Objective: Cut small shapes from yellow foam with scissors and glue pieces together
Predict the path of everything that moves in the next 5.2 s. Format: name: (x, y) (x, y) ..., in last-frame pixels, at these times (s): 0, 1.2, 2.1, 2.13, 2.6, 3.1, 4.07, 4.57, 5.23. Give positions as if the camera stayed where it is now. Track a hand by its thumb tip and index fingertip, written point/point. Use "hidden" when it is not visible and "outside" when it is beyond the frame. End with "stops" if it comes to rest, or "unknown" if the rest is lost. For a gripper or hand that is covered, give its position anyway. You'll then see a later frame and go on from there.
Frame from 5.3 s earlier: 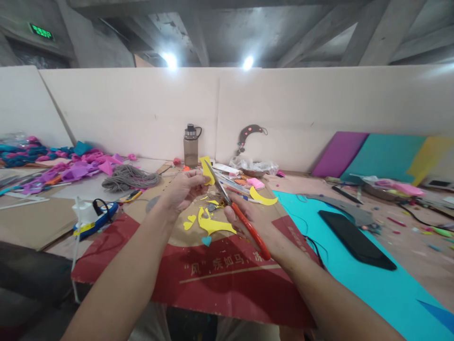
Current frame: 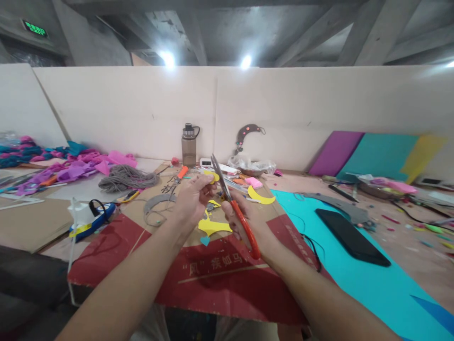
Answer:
scissors with red and yellow handles: (231, 201) (245, 192) (265, 187) (266, 187) (260, 179) (243, 187) (234, 204) stops
small yellow foam piece: (211, 176) (231, 204) (238, 190) (238, 190) (231, 176) (213, 174) (205, 178) (210, 183) (210, 183)
left hand: (215, 177)/(212, 180) (232, 205)/(226, 204) (241, 191)/(236, 196) (240, 191)/(235, 196) (232, 177)/(228, 181) (212, 173)/(210, 175) (207, 178)/(202, 181) (211, 184)/(205, 187) (212, 184)/(204, 187)
right hand: (221, 204)/(220, 199) (234, 199)/(238, 181) (244, 187)/(253, 186) (243, 187)/(253, 185) (246, 175)/(249, 177) (237, 186)/(232, 189) (227, 207)/(224, 207) (225, 205)/(228, 214) (225, 207)/(223, 212)

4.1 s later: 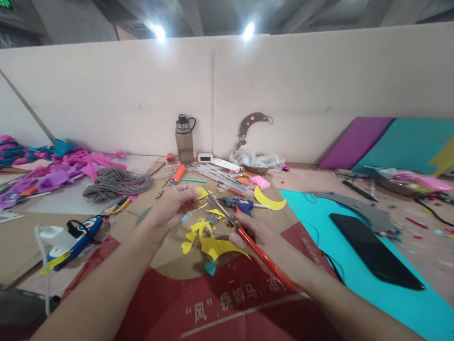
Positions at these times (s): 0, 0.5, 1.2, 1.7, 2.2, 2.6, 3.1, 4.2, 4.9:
small yellow foam piece: (201, 192) (207, 200) stops
left hand: (203, 192)/(198, 196) (208, 201)/(202, 204) (210, 201)/(201, 204) (209, 199)/(201, 204) (208, 200)/(203, 205) (211, 200)/(203, 205) stops
right hand: (229, 236)/(225, 229) (227, 237)/(231, 241) (227, 238)/(224, 235) (228, 233)/(225, 235) (226, 234)/(225, 238) (225, 235)/(225, 238) (224, 235)/(223, 236) stops

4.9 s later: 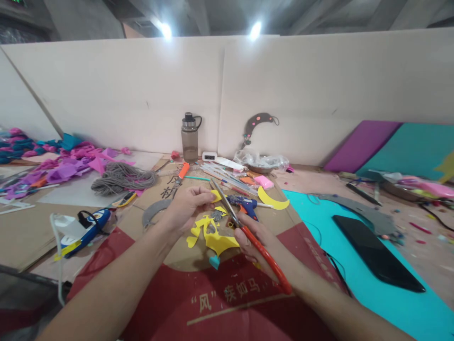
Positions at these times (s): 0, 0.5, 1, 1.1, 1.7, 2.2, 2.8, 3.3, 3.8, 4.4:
scissors with red and yellow handles: (241, 226) (241, 227) (241, 228) (241, 228) (242, 230) (242, 231) (241, 232) (239, 234) (238, 236) (240, 225)
small yellow foam piece: (216, 195) (216, 195) (216, 196) (216, 196) (218, 199) (218, 200) (215, 201) (211, 203) (208, 206) (203, 197)
left hand: (220, 195)/(213, 199) (221, 195)/(213, 200) (222, 196)/(213, 201) (222, 196)/(213, 201) (222, 199)/(214, 202) (221, 200)/(213, 202) (218, 201)/(211, 203) (213, 205)/(207, 203) (209, 208)/(203, 207) (204, 199)/(199, 198)
right hand: (232, 226)/(227, 228) (232, 228)/(228, 230) (231, 230)/(225, 228) (230, 232)/(224, 226) (230, 233)/(222, 221) (229, 236)/(222, 222) (228, 241)/(228, 235) (227, 244)/(226, 240) (227, 247)/(227, 243) (232, 243)/(235, 237)

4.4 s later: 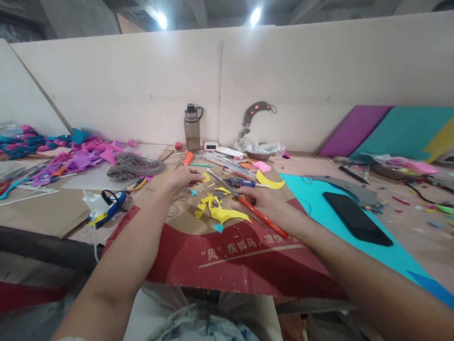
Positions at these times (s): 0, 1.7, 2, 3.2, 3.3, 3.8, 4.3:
scissors with red and yellow handles: (239, 197) (212, 256) stops
larger yellow foam piece with curved edge: (227, 215) (232, 173) (218, 177) (203, 169) (201, 166) (194, 159) (197, 163)
bunch of yellow foam scraps: (210, 201) (210, 201) (210, 201) (204, 199) (204, 192) (214, 248) hidden
left hand: (208, 178)/(204, 179) (208, 166)/(203, 167) (208, 167)/(204, 168) (196, 158)/(193, 159) (192, 156)/(190, 156) (185, 153)/(183, 152) (189, 154)/(184, 155)
right hand: (233, 206)/(235, 205) (231, 170)/(229, 170) (219, 175)/(220, 170) (209, 199)/(205, 196) (208, 192)/(205, 191) (218, 257)/(212, 244) (231, 194)/(226, 194)

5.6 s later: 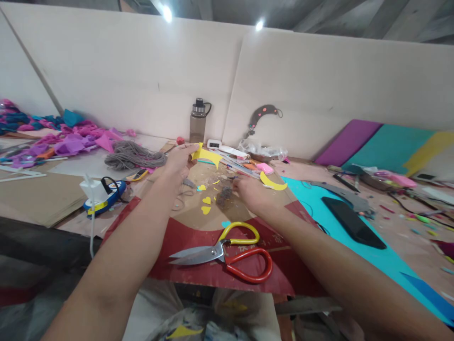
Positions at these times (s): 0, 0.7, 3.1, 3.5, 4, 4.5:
left hand: (201, 145)/(195, 146) (199, 144)/(195, 145) (193, 142)/(190, 143) stops
right hand: (237, 189)/(235, 190) (227, 196)/(221, 189) (223, 177)/(221, 180) (211, 183)/(211, 180) (229, 220)/(222, 226) (229, 197)/(228, 200)

